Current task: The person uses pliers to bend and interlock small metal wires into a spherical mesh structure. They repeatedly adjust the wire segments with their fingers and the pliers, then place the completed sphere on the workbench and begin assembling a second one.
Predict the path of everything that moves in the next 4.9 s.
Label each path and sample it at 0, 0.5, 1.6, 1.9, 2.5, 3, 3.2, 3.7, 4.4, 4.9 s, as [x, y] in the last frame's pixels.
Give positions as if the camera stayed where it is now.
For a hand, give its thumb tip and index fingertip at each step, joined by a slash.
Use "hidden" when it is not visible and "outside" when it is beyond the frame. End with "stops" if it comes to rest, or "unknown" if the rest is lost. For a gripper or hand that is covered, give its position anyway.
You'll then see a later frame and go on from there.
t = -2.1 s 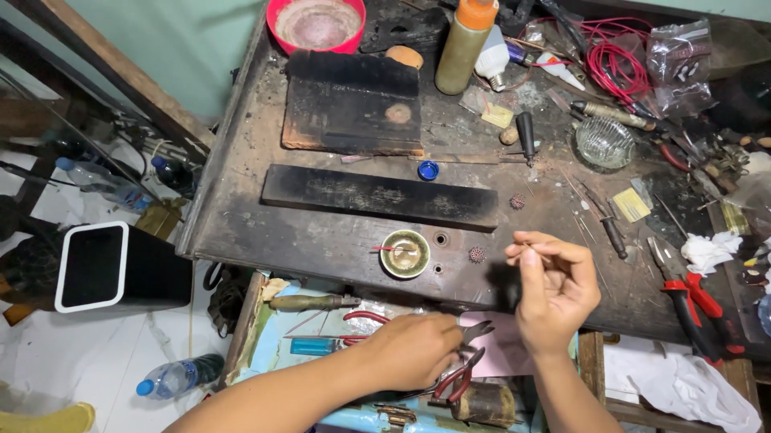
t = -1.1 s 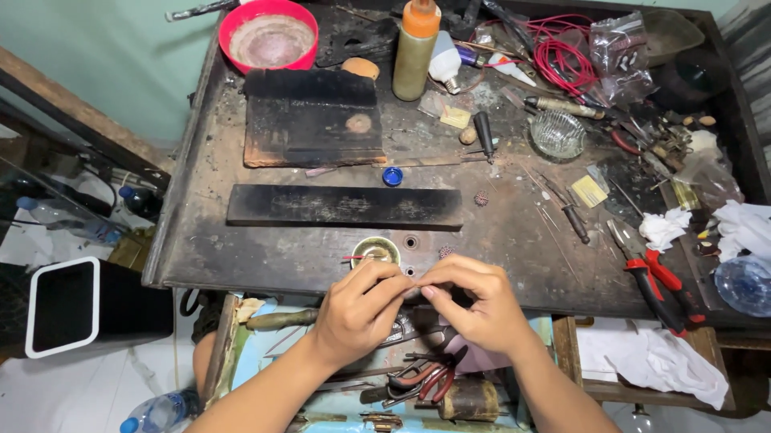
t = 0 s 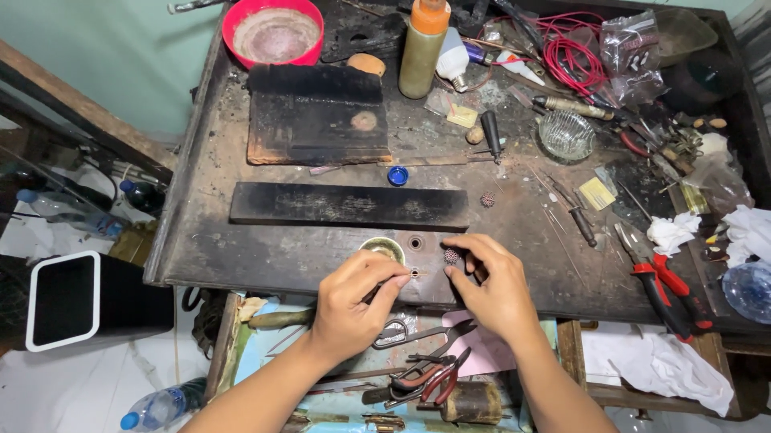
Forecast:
small copper mesh sphere: [452, 256] [443, 262] [438, 274] [435, 277] [426, 284] [426, 287] stops
short copper wire piece: [411, 274] [410, 274] [420, 280] [417, 285] [421, 288] stops
left hand: [402, 276]/[405, 275] [403, 277]/[406, 275] [408, 281]/[411, 281] [407, 287]/[410, 289] [414, 291]/[412, 296] [414, 291]/[411, 296] [414, 291]/[410, 297] [414, 293]/[408, 295] [414, 296]/[411, 295] [416, 293]/[416, 284]
right hand: [452, 268]/[444, 244] [440, 269]/[437, 250] [432, 277]/[433, 260] [426, 287]/[429, 264] [421, 297]/[427, 279] [420, 298]/[427, 281] [420, 300]/[426, 280] [439, 292]/[426, 281] [440, 288]/[426, 283] [439, 285]/[427, 280]

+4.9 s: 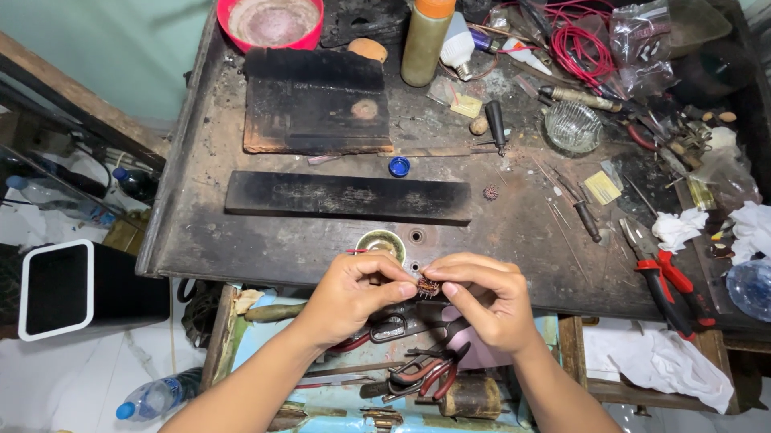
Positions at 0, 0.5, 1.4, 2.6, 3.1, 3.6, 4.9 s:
right hand: [441, 281]/[429, 276] [440, 282]/[429, 276] [438, 283]/[428, 277] [431, 296]/[427, 280] [432, 298]/[428, 282] [431, 298]/[429, 282] [437, 291]/[432, 286]

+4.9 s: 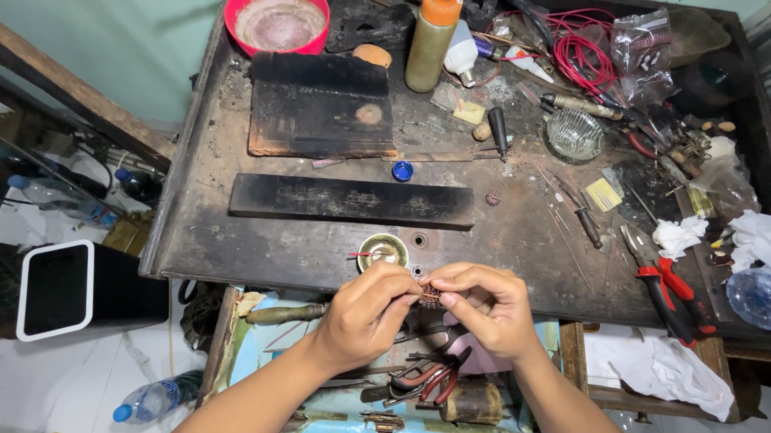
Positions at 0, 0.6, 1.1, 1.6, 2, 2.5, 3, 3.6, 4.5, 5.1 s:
small copper mesh sphere: [430, 295] [429, 295] [429, 298] [428, 298] [427, 299] [428, 299] [428, 298] [455, 275] [467, 270] [463, 274]
short copper wire piece: [425, 292] [424, 293] [424, 297] [424, 297] [425, 298] [425, 298] [426, 298] [453, 274] hidden hidden
small pliers with worn reddish handles: [420, 373] [420, 373] [420, 373] [420, 373] [420, 373] [420, 373] [420, 373] [420, 373] [440, 365] [426, 292]
left hand: [409, 295]/[416, 287] [408, 295]/[416, 289] [407, 296]/[414, 292] [407, 294]/[415, 290] [407, 295]/[415, 293] [408, 294]/[416, 293] [409, 294]/[414, 291] [428, 322]/[420, 297] [440, 370]/[439, 350] [422, 310]/[429, 275]
right hand: [441, 295]/[436, 290] [440, 296]/[434, 291] [444, 300]/[433, 292] [441, 299]/[432, 290] [439, 301]/[431, 293] [441, 298]/[435, 295] [440, 299]/[440, 299] [468, 279]/[464, 274] [482, 274]/[475, 263] [477, 277]/[473, 268]

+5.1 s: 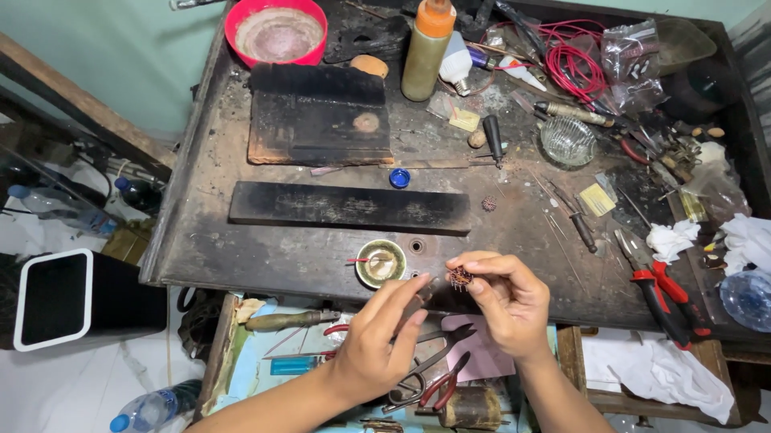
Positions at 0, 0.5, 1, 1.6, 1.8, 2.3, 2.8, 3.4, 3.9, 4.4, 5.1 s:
small copper mesh sphere: [459, 278] [445, 281] [441, 281] [440, 282] [439, 282] stops
right hand: [473, 281]/[468, 272] [462, 287]/[457, 276] [459, 286]/[454, 276] [457, 286]/[451, 278] stops

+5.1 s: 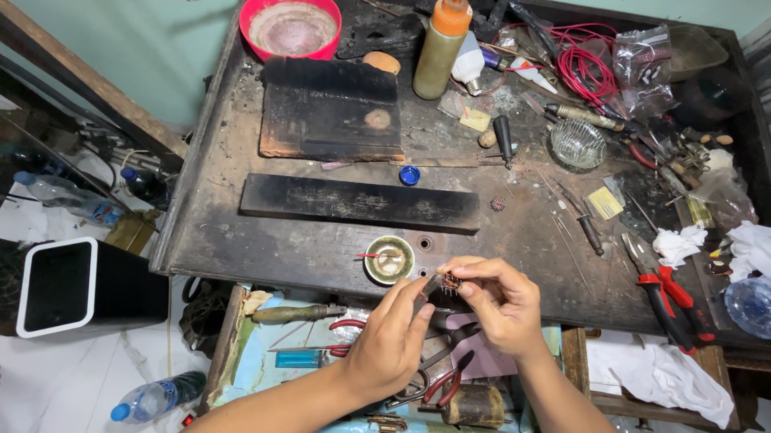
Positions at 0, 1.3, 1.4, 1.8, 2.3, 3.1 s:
short copper wire piece: hidden hidden hidden [448, 299] [441, 309] [458, 323]
small pliers with worn reddish handles: [425, 293] [414, 295] [415, 296] [420, 310] [421, 315] [412, 331]
left hand: [428, 310]/[432, 281] [421, 304]/[427, 287] [425, 305]/[425, 289] [425, 312]/[430, 305] [421, 314]/[431, 315] [442, 336]/[424, 335]
right hand: [464, 285]/[456, 277] [442, 287]/[444, 267] [438, 292]/[445, 266] [440, 305]/[445, 294] [442, 314]/[458, 303] [444, 333]/[461, 319]

